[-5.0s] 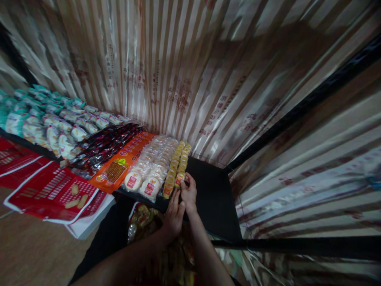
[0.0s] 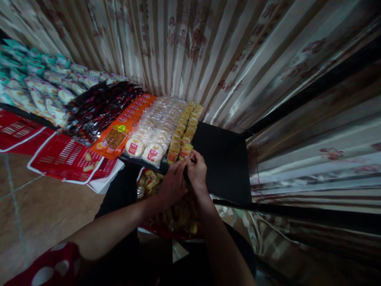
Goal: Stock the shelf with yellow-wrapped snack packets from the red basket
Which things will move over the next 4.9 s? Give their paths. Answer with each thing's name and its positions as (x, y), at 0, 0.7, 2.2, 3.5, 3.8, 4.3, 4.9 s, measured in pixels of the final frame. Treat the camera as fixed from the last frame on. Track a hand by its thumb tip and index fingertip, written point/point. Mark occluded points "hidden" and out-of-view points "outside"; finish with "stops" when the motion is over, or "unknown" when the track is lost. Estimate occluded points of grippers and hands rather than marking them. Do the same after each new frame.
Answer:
yellow-wrapped snack packet: hidden hidden hidden (178, 195) (184, 183) (184, 156) (182, 156)
left hand: (181, 177)/(187, 162) (174, 172)/(181, 161) (156, 217)/(164, 204) (169, 193)/(178, 184) (179, 182)/(191, 175) (170, 174)/(178, 164) (169, 173)/(178, 162)
right hand: (187, 156)/(189, 151) (184, 154)/(185, 156) (167, 211)/(169, 199) (184, 205)/(186, 192) (185, 189)/(185, 180) (186, 161)/(187, 158) (183, 159)/(185, 162)

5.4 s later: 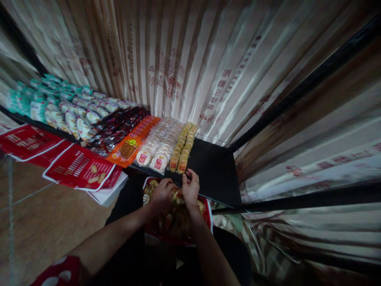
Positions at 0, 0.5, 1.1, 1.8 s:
left hand: (168, 190)/(175, 187) (149, 200)/(152, 195) (152, 209)/(156, 205) (189, 190)/(192, 188)
right hand: (186, 174)/(187, 171) (160, 203)/(156, 201) (166, 208)/(161, 206) (205, 201)/(200, 197)

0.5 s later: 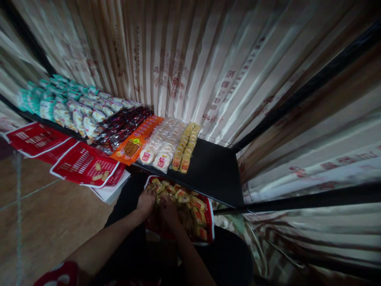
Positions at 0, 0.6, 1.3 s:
left hand: (152, 197)/(155, 193) (155, 205)/(159, 202) (191, 188)/(195, 186)
right hand: (163, 200)/(158, 199) (168, 206)/(163, 203) (207, 198)/(203, 195)

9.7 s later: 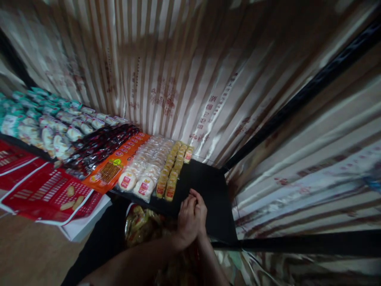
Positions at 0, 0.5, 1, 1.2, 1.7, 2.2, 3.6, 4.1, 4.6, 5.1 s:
yellow-wrapped snack packet: hidden hidden hidden hidden (176, 241) (181, 230) (188, 159) stops

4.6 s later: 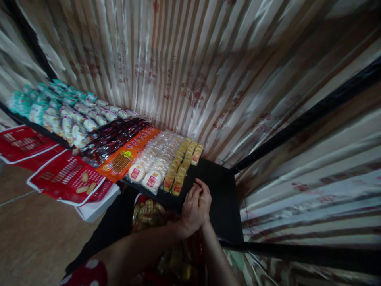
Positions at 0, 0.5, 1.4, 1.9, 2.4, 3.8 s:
yellow-wrapped snack packet: hidden hidden (167, 236) (193, 231) (204, 186) (196, 160)
left hand: (203, 198)/(204, 189) (152, 223)/(157, 216) (164, 239)/(167, 224) (189, 235)/(189, 221) (200, 209)/(198, 194) (199, 172)/(199, 168)
right hand: (199, 190)/(195, 182) (159, 222)/(152, 213) (179, 237)/(174, 229) (197, 230)/(203, 220) (207, 188)/(212, 181) (199, 169)/(199, 163)

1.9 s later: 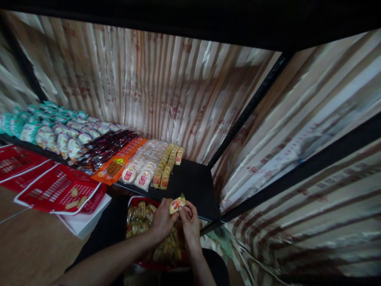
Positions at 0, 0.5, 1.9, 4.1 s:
yellow-wrapped snack packet: (177, 205) (184, 175) (178, 159) (176, 162)
left hand: (175, 213)/(175, 204) (183, 195)/(182, 184) (182, 169)/(182, 167) (148, 214)/(151, 209)
right hand: (181, 207)/(186, 202) (187, 179)/(191, 174) (181, 167)/(181, 163) unknown

